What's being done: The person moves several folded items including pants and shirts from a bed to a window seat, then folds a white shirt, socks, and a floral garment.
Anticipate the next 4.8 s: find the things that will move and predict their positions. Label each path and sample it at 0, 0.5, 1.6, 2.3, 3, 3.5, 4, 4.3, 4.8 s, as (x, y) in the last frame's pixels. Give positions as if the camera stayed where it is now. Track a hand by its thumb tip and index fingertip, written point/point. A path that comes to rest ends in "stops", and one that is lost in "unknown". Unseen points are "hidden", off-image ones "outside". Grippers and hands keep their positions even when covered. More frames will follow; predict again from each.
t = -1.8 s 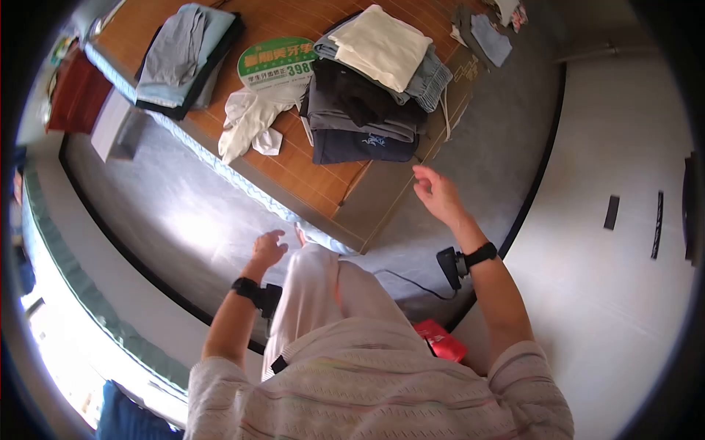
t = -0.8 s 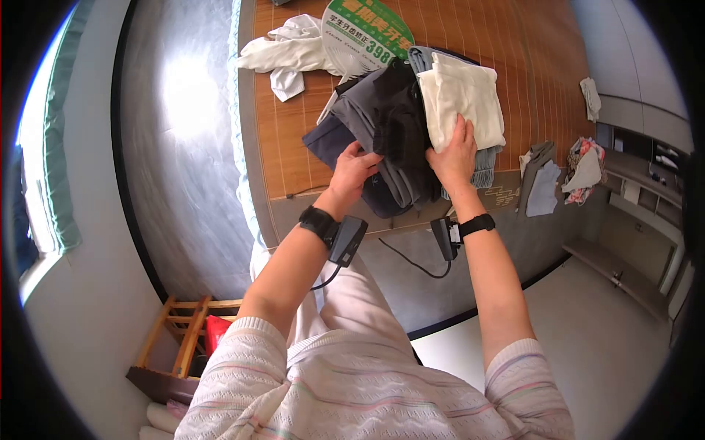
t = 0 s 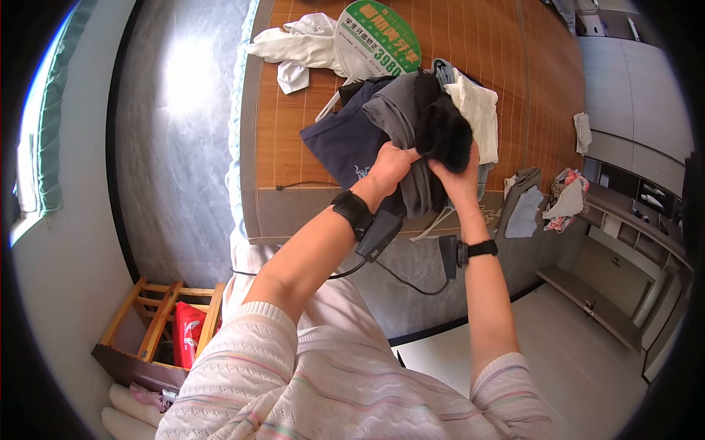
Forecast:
folded gray pants: (399, 130) (349, 168) (475, 226) (468, 278) (453, 282) (458, 287) (450, 297) (452, 297) (448, 284)
navy and black pants with blue logo: (347, 141) (347, 141) (347, 141) (361, 162) (362, 171) (341, 207) (334, 209) (350, 183) (320, 184)
black garment with white lettering: (443, 126) (425, 129) (410, 132) stops
left hand: (426, 149)/(424, 147) (312, 178)/(323, 169) (337, 243)/(346, 217) (321, 176)/(301, 163) (339, 173)/(340, 166) (337, 158)/(338, 140) (462, 206)/(452, 187) (461, 201)/(457, 178) (298, 163)/(297, 153)
right hand: (431, 163)/(465, 134) (438, 165)/(456, 139) (509, 257)/(509, 240) (490, 300)/(493, 285) (477, 299)/(477, 284) (482, 299)/(481, 283) (477, 304)/(481, 283) stops

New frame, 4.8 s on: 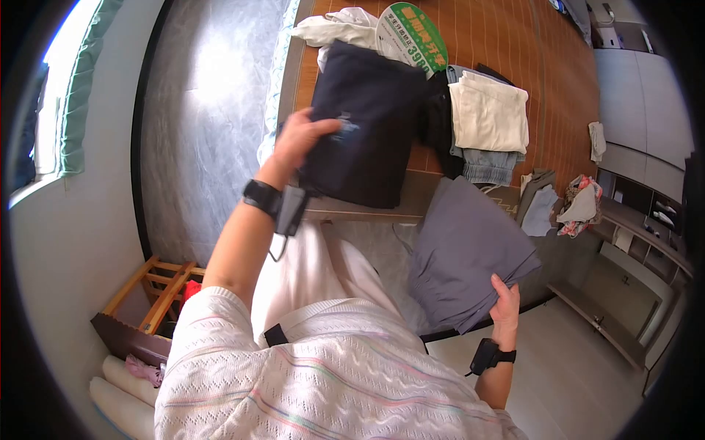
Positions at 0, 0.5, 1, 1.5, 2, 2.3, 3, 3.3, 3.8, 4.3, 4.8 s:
folded gray pants: (468, 253) (454, 243) (438, 231) (451, 221) (450, 223) (448, 222) (262, 225) (125, 207) (78, 92) hidden hidden
navy and black pants with blue logo: (363, 126) (348, 137) (344, 140) (348, 162) (358, 190) (357, 219) (117, 287) (86, 275) (33, 170) hidden (37, 143)
left hand: (339, 124)/(336, 119) (314, 139)/(302, 140) (322, 149)/(325, 146) (306, 138)/(297, 123) (346, 167)/(344, 165) (348, 204)/(351, 187) (124, 297)/(122, 282) (93, 284)/(94, 277) (40, 188)/(42, 179) unknown

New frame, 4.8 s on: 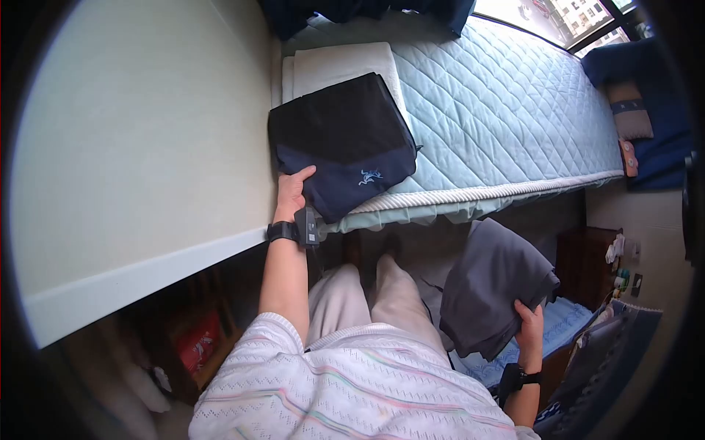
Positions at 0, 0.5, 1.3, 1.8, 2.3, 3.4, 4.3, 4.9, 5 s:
folded gray pants: (496, 286) (521, 247) (530, 198) (337, 120) (334, 136) (338, 136) (336, 132) (340, 121) (358, 120)
navy and black pants with blue logo: (344, 143) (338, 141) (270, 141) (270, 141) (270, 141) (270, 141) (266, 133) (265, 125) (289, 107)
left hand: (312, 166)/(303, 157) (294, 162)/(281, 153) (382, 213)/(382, 202) (281, 187)/(307, 176) (308, 188)/(303, 184) (301, 163)/(299, 164) (305, 158)/(291, 156) (304, 152)/(295, 149) (326, 150)/(308, 145)
right hand: (518, 302)/(521, 290) (546, 262)/(547, 249) (560, 215)/(561, 201) (350, 177)/(324, 160) (403, 126)/(412, 109) (403, 144)/(399, 146) (387, 137)/(387, 145) (397, 136)/(390, 129) (410, 143)/(405, 136)

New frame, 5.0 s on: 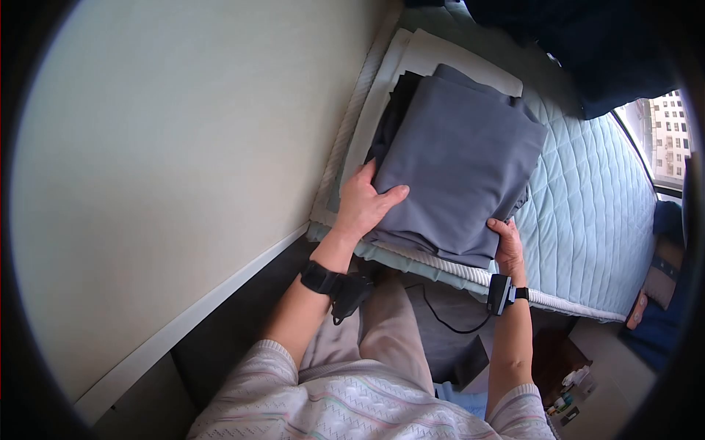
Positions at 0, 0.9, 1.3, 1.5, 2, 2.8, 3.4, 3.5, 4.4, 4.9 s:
folded gray pants: (455, 165) (444, 163) (423, 189) (422, 188) (422, 191) (426, 190) (425, 181) (427, 180) (433, 185) (433, 185)
navy and black pants with blue logo: (391, 118) (378, 116) (349, 146) (349, 143) (355, 135) (363, 122) (345, 130) (359, 115) (397, 227) (397, 227)
left hand: (403, 188)/(384, 163) (386, 173)/(379, 154) (351, 209)/(346, 188) (350, 210)/(345, 186) (374, 185)/(336, 160) (391, 191)/(376, 161) (378, 164)/(344, 128) (391, 177)/(369, 137) (441, 236)/(456, 193) (416, 230)/(426, 195)
right hand: (490, 221)/(488, 205) (499, 208)/(489, 205) (460, 235)/(455, 224) (459, 236)/(455, 224) (474, 227)/(470, 214) (476, 225)/(473, 213) (475, 212)/(469, 204) (478, 211)/(474, 201) (486, 336)/(496, 322) (345, 438)/(354, 432)

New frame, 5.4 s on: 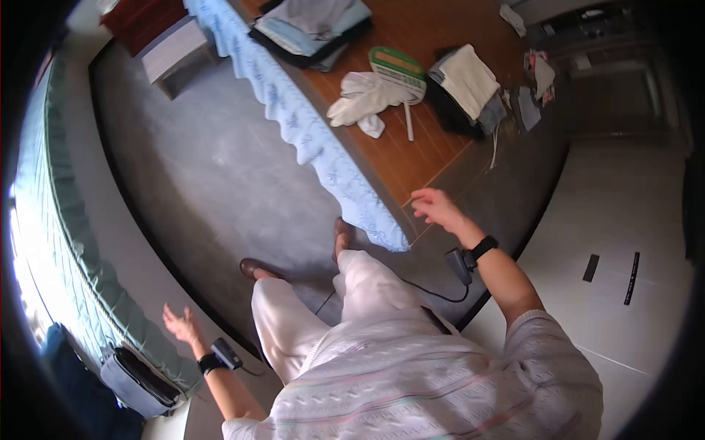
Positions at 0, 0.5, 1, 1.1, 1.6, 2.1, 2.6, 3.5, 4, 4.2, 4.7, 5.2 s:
folded cream garment: (468, 81) (468, 81) (468, 81) (468, 81) (468, 80) (469, 73) (495, 75) (443, 151) stops
folded light blue jeans: (491, 113) (491, 113) (491, 113) (491, 113) (491, 113) (491, 113) (491, 113) (491, 113) (475, 90) (499, 82) (541, 137) (550, 150)
black garment with white lettering: (446, 109) (446, 109) (446, 109) (446, 109) (446, 109) (446, 109) (446, 109) (446, 109) (446, 109) (446, 109) (446, 109) (464, 89)
left hand: (184, 309)/(165, 303) (336, 200)/(329, 178) (420, 186)/(415, 173) (432, 181)/(427, 170) (471, 155)/(466, 147) (472, 159)/(466, 152) (489, 138)/(476, 132) (417, 173)/(396, 166) (452, 74)/(440, 64) (510, 101)/(506, 94) (502, 119)/(499, 101) (482, 109)/(481, 102)
right hand: (414, 203)/(413, 197) (478, 192)/(475, 185) (473, 114)/(478, 100) (464, 106)/(471, 89) (477, 92)/(473, 85) (477, 91)/(470, 79) (513, 86)/(503, 78) (490, 186)/(481, 178) (508, 142)/(499, 137) (523, 100)/(512, 97) (565, 132)/(560, 129) (573, 145)/(569, 143)

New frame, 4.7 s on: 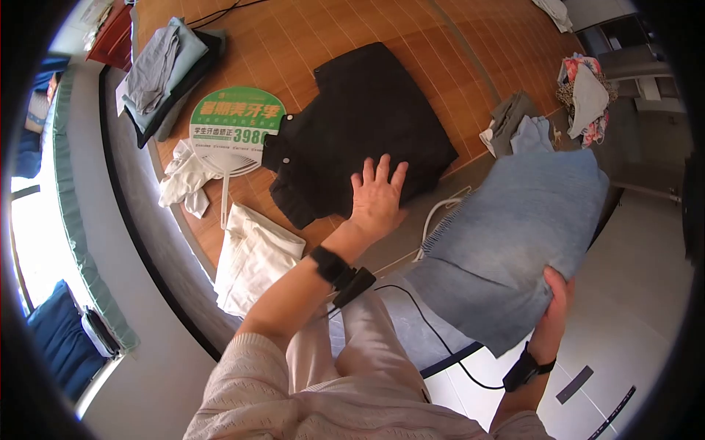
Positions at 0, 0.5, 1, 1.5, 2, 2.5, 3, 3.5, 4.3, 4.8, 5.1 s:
folded light blue jeans: (513, 242) (529, 270) (396, 170) (311, 185) (311, 185) hidden hidden hidden hidden hidden hidden
black garment with white lettering: (361, 132) (363, 133) (160, 237) (129, 363) (105, 356) (68, 310) (63, 330) (84, 342) (93, 336) (86, 343) (90, 343)
left hand: (405, 203)/(405, 164) (384, 171)/(391, 155) (144, 277)/(138, 228) (146, 392)/(140, 383) (127, 383)/(115, 373) (72, 333)/(74, 318) (68, 334)/(66, 331) (93, 360)/(91, 353) (99, 357)/(103, 359) (91, 356)/(92, 364) (67, 315)/(67, 311)
right hand: (552, 271)/(555, 249) (565, 297)/(569, 276) (407, 201)/(424, 163) (156, 359)/(161, 339) (104, 345)/(104, 334) (64, 309)/(62, 300) (70, 344)/(66, 336) (73, 340)/(73, 341) (75, 315)/(81, 311) (68, 314)/(67, 311) (70, 329)/(71, 326)

